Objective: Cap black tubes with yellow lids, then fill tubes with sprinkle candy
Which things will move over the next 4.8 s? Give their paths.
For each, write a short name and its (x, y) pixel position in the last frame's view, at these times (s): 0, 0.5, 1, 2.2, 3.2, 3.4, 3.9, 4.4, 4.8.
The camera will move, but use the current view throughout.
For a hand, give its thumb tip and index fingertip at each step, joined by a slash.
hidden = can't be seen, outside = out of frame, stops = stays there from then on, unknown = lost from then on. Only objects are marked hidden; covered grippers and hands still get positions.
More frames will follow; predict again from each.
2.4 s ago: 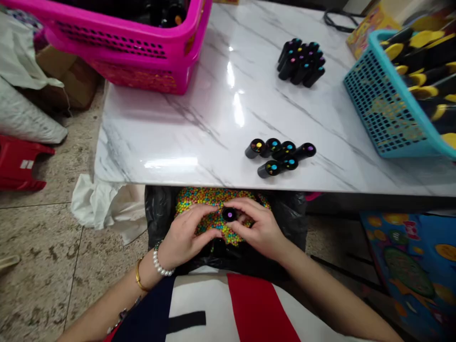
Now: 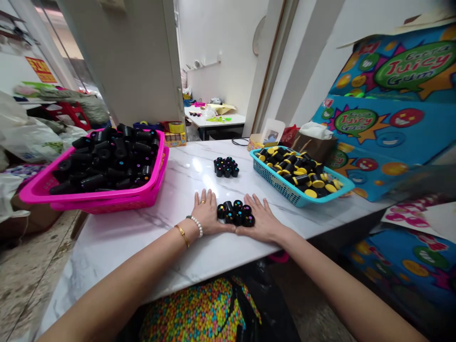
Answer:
left hand: (236, 231)/(215, 193) (234, 223)/(221, 189) (230, 228)/(222, 190) (219, 192)/(223, 193) (218, 190)/(222, 189) (220, 193)/(224, 188) (226, 194)/(229, 195) (227, 195)/(230, 197) (225, 194)/(224, 196)
right hand: (236, 231)/(243, 198) (236, 224)/(240, 193) (245, 224)/(245, 192) (243, 180)/(241, 179) (236, 181)/(233, 175) (235, 181)/(231, 177) (235, 182)/(233, 181) (241, 183)/(237, 183) (236, 190)/(231, 189)

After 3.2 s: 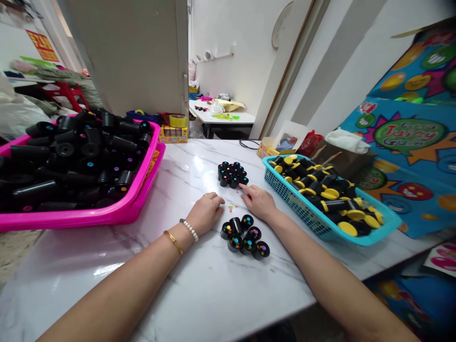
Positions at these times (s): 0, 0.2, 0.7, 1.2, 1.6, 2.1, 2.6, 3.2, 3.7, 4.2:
left hand: (221, 207)/(226, 205) (223, 210)/(229, 204) (231, 213)/(235, 214) (232, 216)/(236, 218) (229, 213)/(228, 214) (221, 210)/(222, 213) (210, 215)/(210, 217) (190, 250)/(195, 252) outside outside
right hand: (244, 195)/(240, 186) (243, 194)/(238, 189) (242, 196)/(240, 194) (250, 198)/(244, 197) (245, 209)/(238, 205) (252, 210)/(245, 210) (296, 258)/(293, 261) outside (280, 305)/(274, 301) (242, 191)/(241, 191)

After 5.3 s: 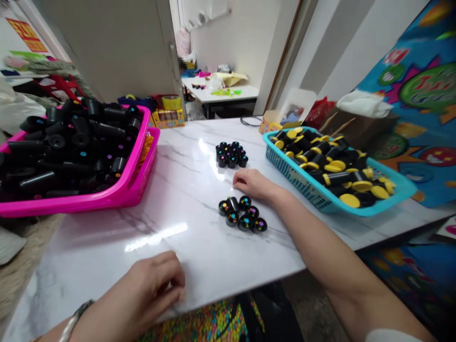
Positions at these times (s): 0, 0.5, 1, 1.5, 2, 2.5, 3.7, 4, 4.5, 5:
black tube with blue center: (233, 204) (233, 204) (233, 204) (233, 204) (234, 205) (224, 182) (212, 176) (212, 176) (197, 193) outside
left hand: (182, 281)/(183, 290) (207, 199)/(214, 198) (230, 198)/(235, 197) (228, 194)/(232, 195) (227, 194)/(230, 194) (218, 178)/(222, 177) outside/(180, 336) (187, 252)/(196, 237) (204, 203)/(207, 191) outside
right hand: (237, 185)/(236, 186) (225, 281)/(223, 284) (219, 336)/(216, 324) (234, 199)/(229, 201) (234, 200)/(230, 199) (227, 180)/(229, 179) (248, 177)/(247, 176) (253, 173)/(251, 174) (258, 173)/(257, 174) (253, 172)/(255, 173)

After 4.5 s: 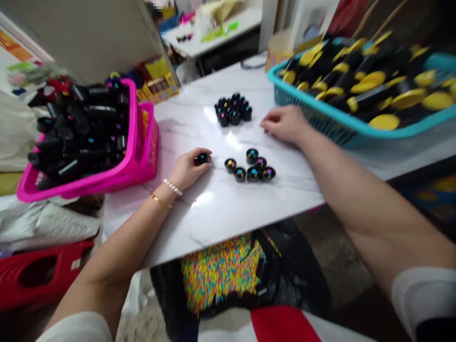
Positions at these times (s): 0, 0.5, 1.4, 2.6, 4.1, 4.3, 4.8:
black tube with yellow center: (230, 165) (230, 165) (234, 163) (239, 137) hidden hidden hidden
black tube with blue center: (202, 159) (198, 275) (207, 274) (207, 274) (207, 274) (207, 274) (209, 265)
black tube with blue center: (252, 156) (252, 156) (251, 156) (250, 132) hidden hidden hidden
black tube with purple center: (260, 163) (260, 163) (260, 163) (260, 133) hidden hidden hidden
black tube with blue center: (253, 174) (253, 174) (252, 173) (251, 143) hidden hidden hidden
black tube with blue center: (240, 174) (240, 174) (240, 174) (244, 147) hidden hidden hidden
black tube with purple center: (267, 174) (267, 174) (266, 174) (262, 146) hidden hidden hidden
left hand: (210, 166)/(211, 155) (200, 288)/(196, 268) (253, 184)/(228, 152) (247, 153)/(229, 137) (154, 332)/(140, 312) (177, 334)/(177, 315) outside
right hand: (262, 123)/(262, 124) (257, 123)/(260, 124) (256, 190)/(257, 147) (254, 159)/(261, 125) (261, 280)/(244, 262) (200, 317)/(180, 302) (200, 287)/(188, 280)

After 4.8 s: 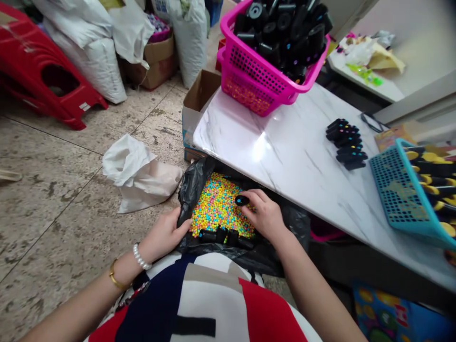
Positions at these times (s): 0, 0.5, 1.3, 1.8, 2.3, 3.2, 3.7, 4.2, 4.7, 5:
black tube with blue center: (242, 200) (257, 215) (266, 204) (301, 164) stops
black tube with blue center: hidden (217, 234) (221, 229) (220, 209) (251, 210) (305, 191) (317, 170) stops
black tube with blue center: hidden (234, 233) (234, 233) (234, 233) (234, 233) (226, 229) (235, 215) (248, 213) (259, 215) (297, 205)
left hand: (191, 219)/(190, 220) (207, 209)/(200, 205) (221, 238)/(228, 226) (223, 210)/(226, 203) (240, 208)/(235, 200) (227, 235)/(232, 224) (236, 225)/(237, 199) (246, 229)/(254, 203) (234, 219)/(240, 204) (232, 214)/(236, 203)
right hand: (243, 203)/(238, 193) (260, 218)/(257, 207) (267, 211)/(268, 198) (300, 171)/(307, 161) (251, 214)/(248, 203) (301, 198)/(304, 187) (273, 210)/(275, 191) (251, 221)/(249, 204) (254, 222)/(257, 203) (293, 209)/(299, 197)

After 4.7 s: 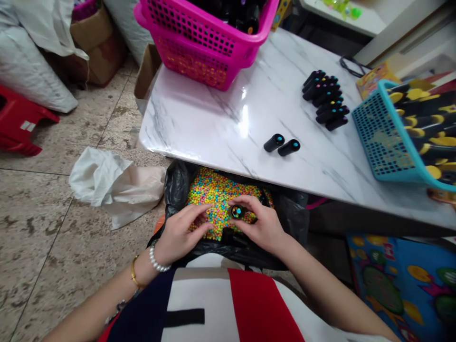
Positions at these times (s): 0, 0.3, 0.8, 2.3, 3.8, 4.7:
black tube with blue center: (238, 211) (274, 193) (298, 183) (315, 169) (289, 148) (289, 148)
black tube: (228, 236) (228, 236) (228, 236) (228, 236) (210, 217) (209, 215)
black tube with blue center: hidden (240, 239) (240, 239) (240, 239) (231, 201) (225, 229)
left hand: (211, 224)/(214, 206) (211, 215)/(214, 202) (213, 219)/(217, 207) (212, 225)/(219, 219) (213, 223)/(217, 211) (215, 221)/(214, 208)
right hand: (235, 219)/(233, 199) (271, 197)/(275, 183) (300, 185)/(296, 171) (308, 173)/(315, 158) (237, 202)/(243, 201) (231, 226)/(235, 215)

